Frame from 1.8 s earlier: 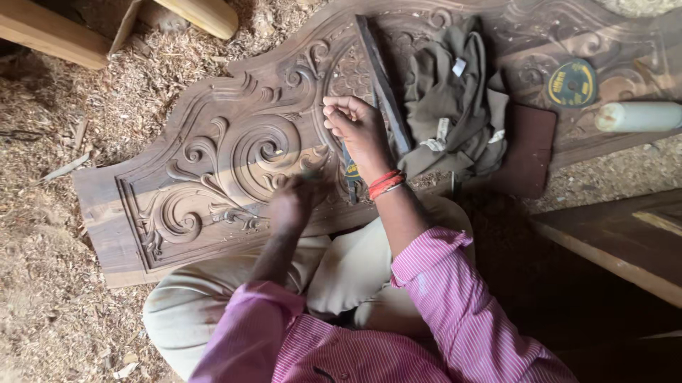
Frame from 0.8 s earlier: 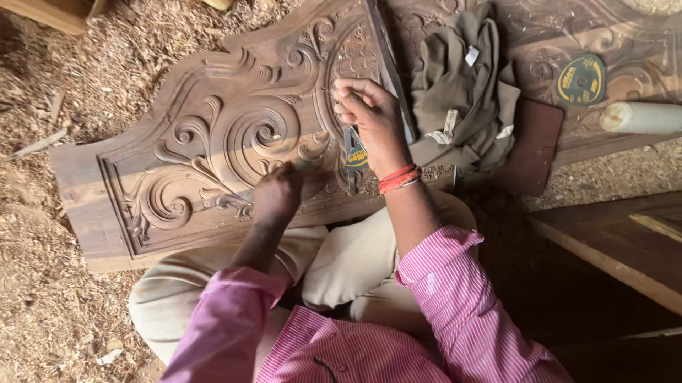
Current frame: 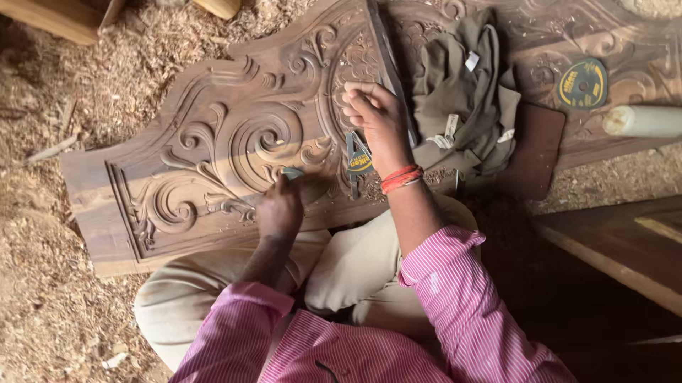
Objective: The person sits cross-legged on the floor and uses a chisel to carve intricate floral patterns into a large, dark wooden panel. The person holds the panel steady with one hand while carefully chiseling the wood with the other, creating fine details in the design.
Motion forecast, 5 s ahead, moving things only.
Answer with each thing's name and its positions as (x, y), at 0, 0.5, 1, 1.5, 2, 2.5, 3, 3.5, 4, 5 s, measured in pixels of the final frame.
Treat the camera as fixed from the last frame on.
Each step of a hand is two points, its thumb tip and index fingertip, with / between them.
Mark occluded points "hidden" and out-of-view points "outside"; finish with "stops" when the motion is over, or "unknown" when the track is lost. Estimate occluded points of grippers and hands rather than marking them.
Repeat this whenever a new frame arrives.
small green-backed sandpaper piece: (292, 173) (300, 176) (270, 197) (268, 207) (275, 216) (282, 214) (267, 204) (263, 211) (272, 217) (251, 222)
left hand: (290, 188)/(294, 183) (295, 190)/(297, 190) (262, 203)/(269, 203) (264, 217)/(262, 199) (275, 220)/(280, 215) (274, 219)/(280, 227) (261, 216)/(271, 222) (265, 223)/(255, 205) (266, 224)/(263, 222) (254, 213)/(263, 220)
right hand: (353, 93)/(348, 87) (351, 95)/(347, 89) (289, 182)/(281, 178) (277, 210)/(273, 204) (287, 212)/(279, 201) (281, 219)/(282, 208) (274, 225)/(273, 211) (267, 236)/(262, 198) (273, 223)/(273, 216) (251, 240)/(252, 221)

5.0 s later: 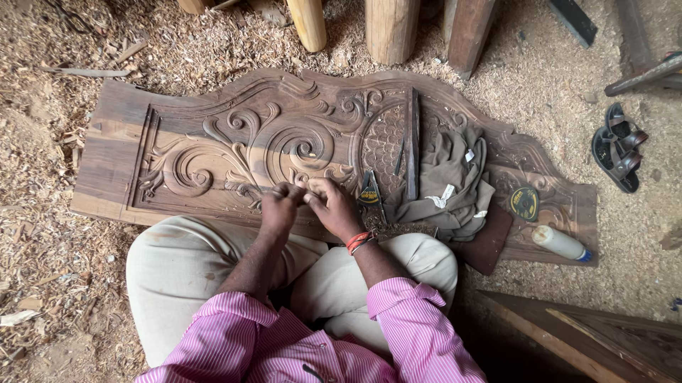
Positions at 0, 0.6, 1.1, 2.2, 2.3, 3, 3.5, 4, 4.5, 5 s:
small green-backed sandpaper piece: (302, 188) (313, 184) (315, 182) (310, 189) (311, 191) (314, 201) (315, 191) (312, 192) (313, 186) (313, 193)
left hand: (301, 186)/(302, 195) (301, 182)/(309, 183) (301, 183)/(308, 185) (308, 182)/(313, 166) (285, 185)/(289, 171) (309, 202)/(305, 198) (307, 191)/(304, 193) (308, 195)/(303, 202) (295, 181)/(308, 185) (302, 186)/(312, 191)
right hand: (305, 196)/(311, 183) (322, 183)/(318, 184) (325, 184)/(337, 172) (317, 190)/(315, 185) (330, 182)/(327, 175) (321, 202)/(328, 199) (325, 188)/(316, 185) (312, 200)/(309, 195) (317, 192)/(315, 186) (333, 184)/(321, 189)

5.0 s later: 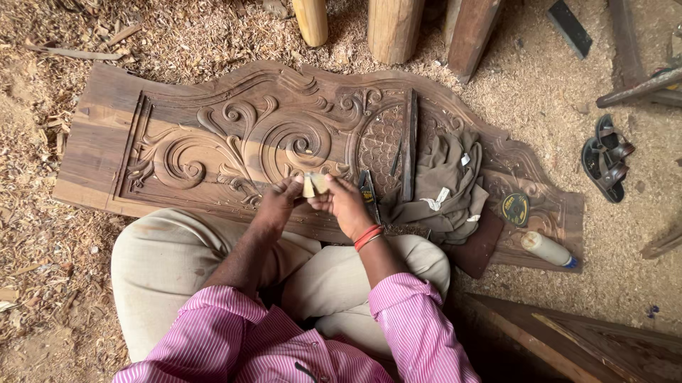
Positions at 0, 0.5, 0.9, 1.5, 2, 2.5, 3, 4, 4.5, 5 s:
small green-backed sandpaper piece: (309, 186) (309, 195) (317, 179) (318, 186) (317, 199) (314, 193) (314, 182) (310, 156) (313, 164) (318, 160)
small tan sandpaper scrap: (321, 183) (396, 157) stops
left hand: (298, 178)/(308, 185) (302, 185)/(305, 186) (306, 184)/(309, 179) (312, 186)/(312, 184) (303, 193)/(306, 195) (303, 190)/(309, 194) (248, 141)/(238, 124) (308, 195)/(279, 145) (309, 195)/(277, 139) (313, 201)/(284, 142)
right hand: (330, 178)/(318, 182) (337, 178)/(345, 157) (320, 180)/(316, 175) (319, 188)/(320, 183) (308, 213)/(309, 194) (309, 202)/(311, 177) (308, 187)/(317, 182) (302, 160)/(312, 161) (308, 168)/(320, 172) (312, 160)/(320, 162)

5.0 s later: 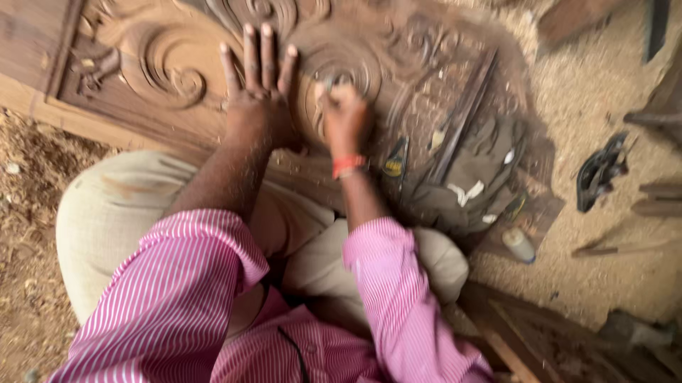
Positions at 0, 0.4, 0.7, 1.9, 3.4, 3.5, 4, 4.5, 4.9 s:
small green-backed sandpaper piece: (325, 88) (326, 75) (325, 83) (323, 70) (338, 80) (327, 90) (340, 107) (357, 133) (356, 127)
right hand: (318, 87)/(326, 92) (320, 78)/(328, 85) (314, 88)/(325, 88) (316, 72)/(320, 86) (334, 84)/(342, 83) (323, 100)/(331, 97) (340, 120)/(349, 116) (356, 138)/(366, 137) (353, 126)/(363, 130)

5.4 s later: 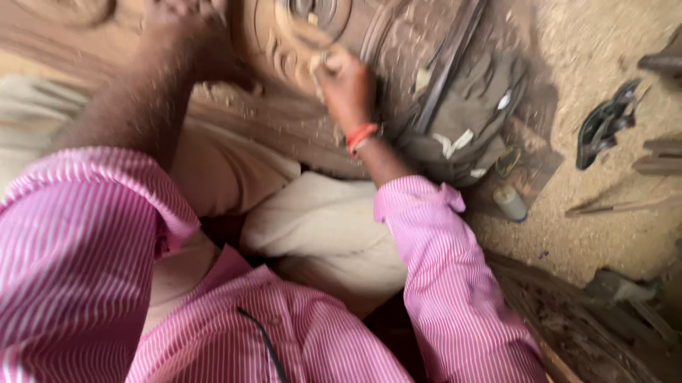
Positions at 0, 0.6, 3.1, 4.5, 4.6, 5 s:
small green-backed sandpaper piece: (318, 64) (311, 66) (304, 74) (351, 50) (395, 34) (350, 64)
left hand: (259, 100)/(222, 0) (261, 104)/(225, 2) (258, 100)/outside (262, 103)/outside (258, 104)/(218, 11) (253, 103)/outside
right hand: (316, 64)/(321, 73) (312, 69)/(321, 74) (300, 74)/(305, 74) (331, 71)/(324, 65) (357, 52)/(352, 46) (351, 56)/(353, 58)

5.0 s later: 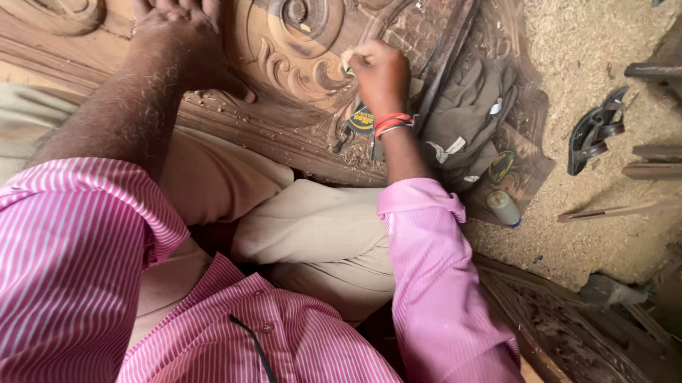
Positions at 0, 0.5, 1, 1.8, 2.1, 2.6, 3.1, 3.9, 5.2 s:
small green-backed sandpaper piece: (347, 61) (347, 59) (339, 72) (335, 65) (333, 59) (340, 59) (358, 49) (359, 41) (328, 1)
left hand: (249, 100)/outside (251, 97)/(216, 5) (252, 92)/outside (278, 94)/outside (295, 98)/(289, 19) (305, 117)/(289, 23) (308, 121)/(292, 22) (307, 122)/(295, 20) (312, 90)/(312, 24)
right hand: (348, 53)/(350, 54) (347, 48)/(350, 57) (341, 54)/(344, 60) (342, 57)/(345, 59) (340, 60)/(344, 59) (340, 53)/(345, 57) (361, 42)/(359, 43) (364, 36)/(366, 40) (332, 1)/(331, 6)

